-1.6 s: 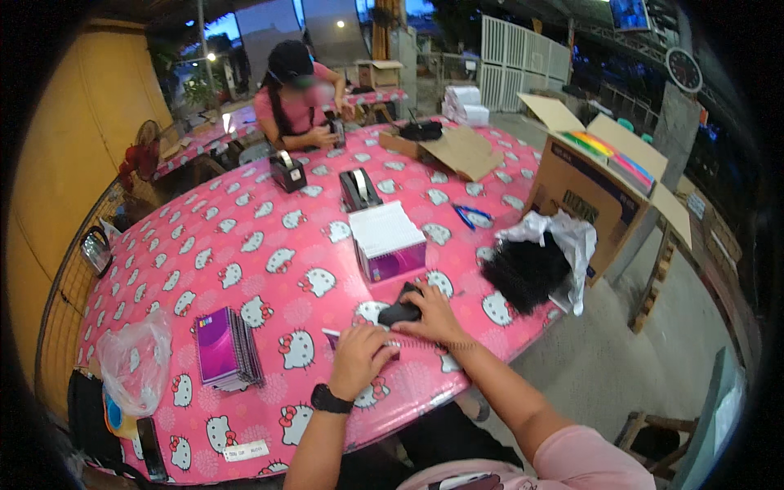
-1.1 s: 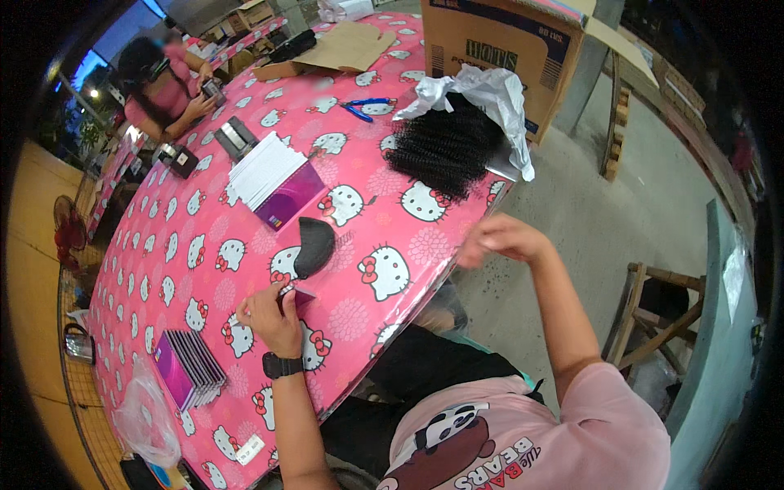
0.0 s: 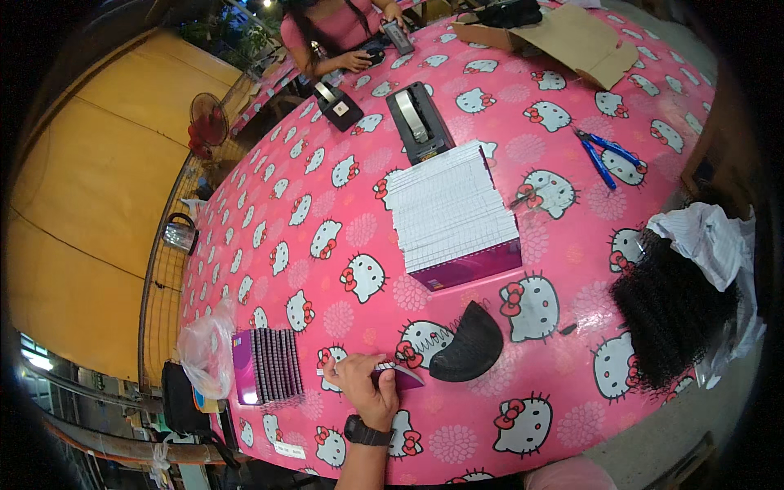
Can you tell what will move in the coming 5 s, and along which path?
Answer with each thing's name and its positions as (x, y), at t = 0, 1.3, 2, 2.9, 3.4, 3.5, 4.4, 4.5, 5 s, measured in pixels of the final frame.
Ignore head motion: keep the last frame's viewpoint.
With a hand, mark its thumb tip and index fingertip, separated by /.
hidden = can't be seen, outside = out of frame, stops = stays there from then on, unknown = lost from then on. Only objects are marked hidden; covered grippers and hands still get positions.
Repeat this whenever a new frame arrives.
purple notebook: (382, 375) (383, 374) (376, 367) (367, 352) (366, 354) (369, 352) (362, 358) (369, 359) (382, 366)
black spiral coil: (441, 328) (441, 328) (441, 328) (441, 328) (441, 328) (441, 328) (441, 328) (441, 328) (439, 360)
left hand: (392, 366)/(383, 358) (393, 360)/(385, 356) (396, 337)/(387, 333) (377, 322)/(368, 317) (374, 323)/(368, 318) (377, 321)/(371, 316) (395, 347)/(385, 337) (406, 350)/(396, 339) (420, 373)/(411, 353)
right hand: (528, 400)/(528, 398) (518, 393)/(521, 388) (525, 359)/(527, 351) (477, 421)/(475, 412) (509, 422)/(509, 416) (517, 424)/(517, 419) (533, 481)/(528, 474) (529, 403)/(532, 376) (470, 355)/(471, 301)

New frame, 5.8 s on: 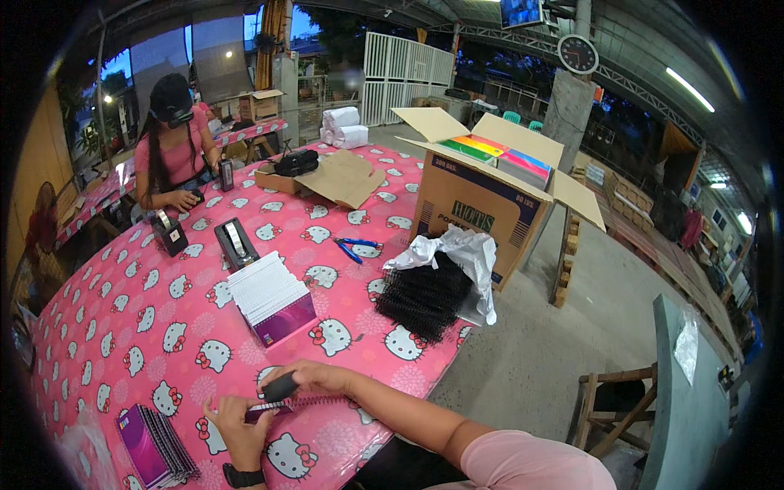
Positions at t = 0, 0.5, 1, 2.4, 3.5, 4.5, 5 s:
black rubber pad: (279, 387) (276, 392) (268, 391) (229, 378) hidden (245, 424) (245, 424)
purple notebook: (255, 413) (255, 413) (244, 410) (266, 387) (270, 375) (269, 409) (269, 416)
black spiral coil: (306, 402) (293, 402) (269, 414) (255, 376) hidden hidden hidden
left hand: (273, 414)/(254, 406) (277, 413)/(242, 386) (244, 410)/(209, 383) (243, 390)/(233, 382) (239, 371)/(232, 364) (233, 393)/(231, 385) (233, 398)/(231, 390)
right hand: (285, 377)/(267, 388) (286, 379)/(269, 384) (274, 384)/(262, 386) (252, 370)/(242, 350) (234, 375)/(227, 357) (235, 394)/(234, 381) (230, 395)/(241, 387)

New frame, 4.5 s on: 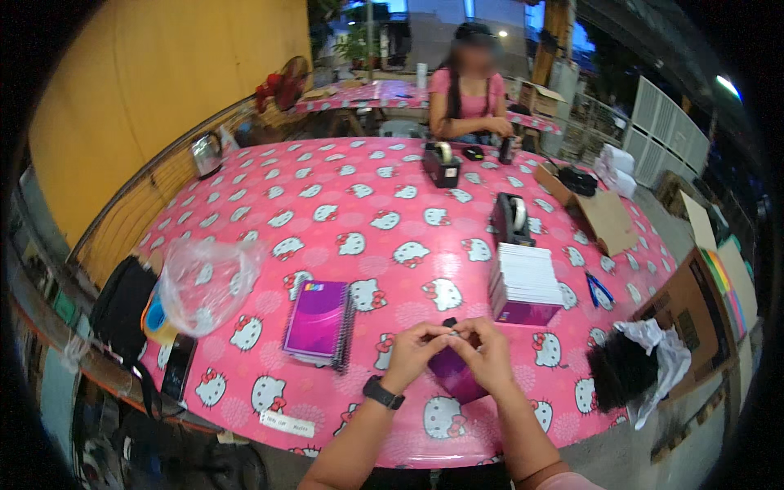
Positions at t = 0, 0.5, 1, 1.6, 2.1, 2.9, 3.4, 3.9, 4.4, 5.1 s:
black rubber pad: (450, 323) (450, 323) (450, 323) (450, 323) (450, 323) (450, 323) (451, 359) (419, 311) stops
purple notebook: (458, 370) (456, 376) (424, 349) (311, 303) (313, 300) (316, 305) (315, 314) stops
purple notebook: hidden hidden hidden hidden hidden hidden (519, 307) (474, 346) (476, 358) (455, 349)
black spiral coil: hidden hidden (426, 325) (290, 308) (290, 308) (290, 308) (290, 308) (290, 308) (290, 308) hidden
left hand: (447, 338)/(448, 331) (443, 342)/(445, 335) (384, 328)/(385, 312) (284, 333)/(269, 316) (346, 324)/(326, 292) (341, 327)/(302, 269) (453, 375)/(464, 348) (460, 341)/(460, 330) (485, 358)/(496, 344) (466, 354)/(486, 342)
right hand: (451, 341)/(458, 331) (448, 339)/(459, 339) (504, 351)/(507, 338) (491, 376)/(493, 365) (488, 377)/(490, 369) (488, 375)/(490, 368) (531, 306)/(535, 293) (490, 340)/(493, 336) (501, 340)/(499, 335) (596, 372)/(606, 365)

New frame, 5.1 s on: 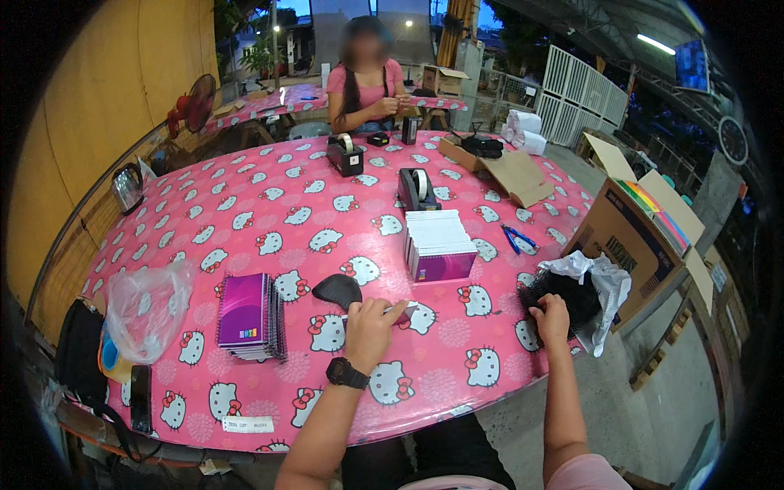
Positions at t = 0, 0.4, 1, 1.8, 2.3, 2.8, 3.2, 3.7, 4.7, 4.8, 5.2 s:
black rubber pad: (338, 290) (338, 290) (338, 290) (338, 290) (338, 290) (338, 290) (338, 290) (340, 293) (443, 325) (440, 328) (441, 321)
purple notebook: (380, 316) (378, 316) (381, 318) (369, 319) (371, 320) (376, 321) (363, 322) (364, 323) (370, 323) (370, 325) (384, 333)
black spiral coil: hidden hidden (515, 310) (412, 312) (411, 312) (410, 318) (412, 320) (430, 331) (442, 342) stops
left hand: (392, 319)/(407, 303) (384, 320)/(400, 303) (384, 319)/(398, 304) (381, 319)/(379, 312) (382, 320)/(379, 314) (389, 324)/(383, 314) (401, 327)/(399, 315) (406, 330)/(400, 323) (404, 335)/(401, 324) (403, 338)/(400, 325) (396, 340)/(393, 327)
right hand: (534, 312)/(542, 303) (530, 297)/(536, 299) (515, 319)/(523, 305) (411, 312)/(405, 305) (410, 312)/(404, 308) (408, 321)/(400, 301) (415, 324)/(398, 299) (345, 285)/(341, 275) (443, 348)/(440, 322) (441, 354)/(437, 324) (438, 337)/(444, 307)

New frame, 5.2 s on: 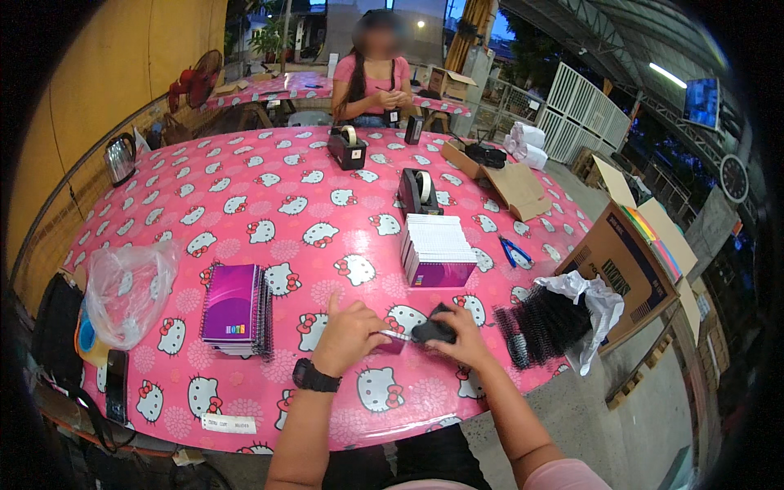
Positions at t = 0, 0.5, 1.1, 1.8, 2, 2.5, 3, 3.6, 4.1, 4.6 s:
black rubber pad: (435, 330) (443, 336) (425, 323) (427, 326) (425, 318) (408, 316) hidden hidden hidden (419, 331)
purple notebook: (376, 337) (393, 344) (388, 332) (402, 341) (403, 340) (402, 340) (414, 348) (414, 348) (413, 353) (303, 295)
black spiral coil: (435, 350) (432, 357) (405, 329) (420, 343) (418, 338) (417, 338) hidden hidden hidden (348, 296)
left hand: (388, 345)/(386, 332) (403, 350)/(398, 331) (391, 331)/(364, 288) (400, 344)/(386, 324) (399, 341)/(387, 322) (401, 341)/(388, 321) (409, 333)/(398, 321) (411, 332)/(401, 325) (411, 335)/(396, 315) (357, 291)/(361, 281)
right hand: (430, 345)/(438, 315) (447, 334)/(432, 331) (435, 322)/(422, 321) (430, 326)/(423, 324) (438, 316)/(424, 318) (419, 317)/(410, 311) (403, 326)/(407, 306) (400, 324)/(408, 314) (403, 325)/(404, 316) (325, 250)/(331, 247)

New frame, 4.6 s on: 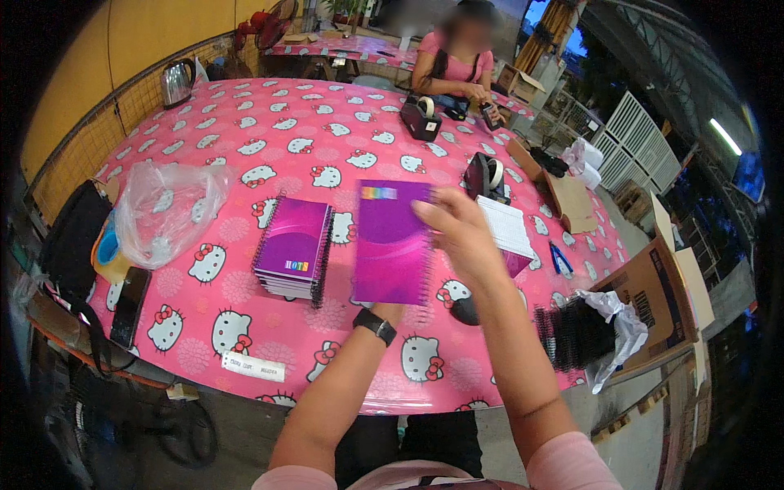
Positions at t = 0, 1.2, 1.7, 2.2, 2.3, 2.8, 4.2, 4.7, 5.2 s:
black rubber pad: (464, 311) (464, 311) (464, 311) (498, 291) (517, 292) (517, 292) (517, 292) (517, 292) (504, 290)
purple notebook: (392, 243) (291, 235) stops
purple notebook: hidden (494, 258) (439, 252) (424, 259) (435, 269) (441, 290) (437, 304) (438, 305) (426, 300)
black spiral coil: (428, 255) (320, 246) stops
black spiral coil: hidden hidden hidden hidden hidden hidden (485, 316) (484, 321) (493, 330)
left hand: (417, 255)/(421, 248) (407, 260)/(406, 253) (417, 258)/(406, 240) (413, 257)/(408, 246) (422, 267)/(418, 255) (451, 296)/(461, 282) (455, 312)/(452, 303) (454, 313)/(452, 302) (466, 327)/(463, 313)
right hand: (416, 204)/(418, 203) (497, 254)/(501, 242) (456, 259)/(460, 250) (468, 297)/(481, 274) (471, 284)/(479, 267) (455, 303)/(458, 292) (485, 321)/(484, 309) (475, 327)/(474, 314) (493, 301)/(500, 289)

